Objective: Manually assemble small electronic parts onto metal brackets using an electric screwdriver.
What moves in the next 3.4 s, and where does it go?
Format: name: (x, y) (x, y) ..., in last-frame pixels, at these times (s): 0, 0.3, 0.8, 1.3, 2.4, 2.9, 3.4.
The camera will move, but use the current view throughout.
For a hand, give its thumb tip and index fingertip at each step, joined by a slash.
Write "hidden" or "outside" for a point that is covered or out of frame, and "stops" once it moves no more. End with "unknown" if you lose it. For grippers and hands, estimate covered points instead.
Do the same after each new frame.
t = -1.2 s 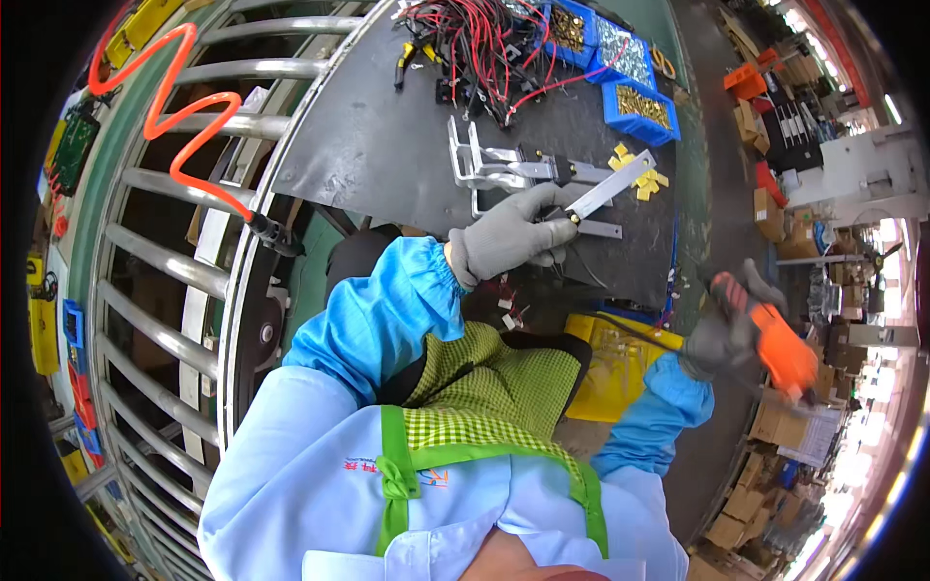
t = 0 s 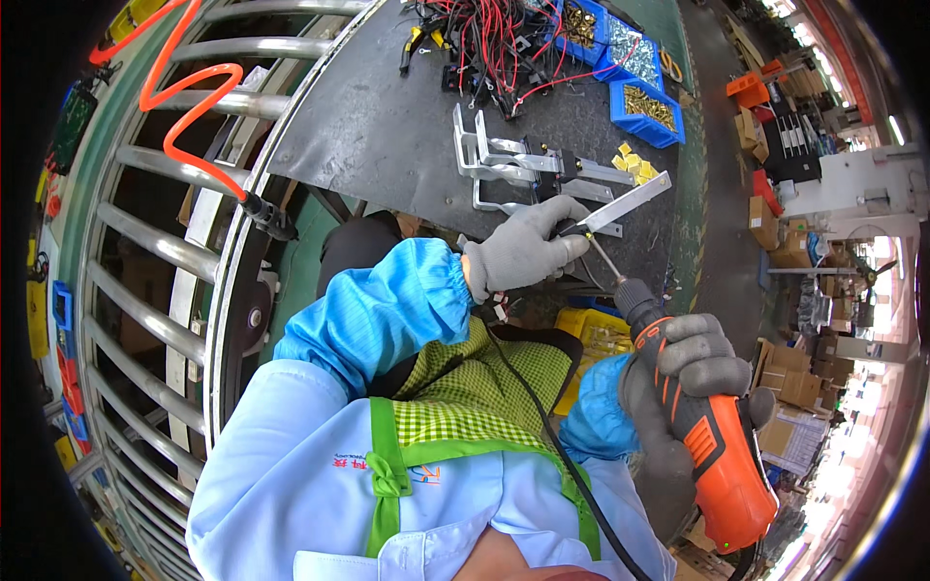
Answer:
orange and black electric screwdriver: (697, 414) (710, 398) (701, 394) (747, 471) (643, 294) stops
metal bracket with black sensor and cable: (603, 216) (602, 224) (597, 231) (615, 215) (586, 171) (589, 169) (578, 108)
bunch of metal brackets with cables: (532, 173) (532, 173) (532, 173) (532, 173) (532, 173) (532, 173) (549, 165)
left hand: (585, 246)/(585, 232) (585, 255)/(587, 236) (584, 258)/(589, 238) (601, 249)/(608, 208) (568, 194)/(579, 154) (573, 179)/(573, 134) (455, 73)/(442, 47)
right hand: (666, 470)/(789, 402) (681, 463)/(785, 360) (678, 464)/(747, 339) (742, 433)/(744, 402) (518, 293)/(548, 270) (569, 291)/(550, 313) (814, 91)/(773, 96)

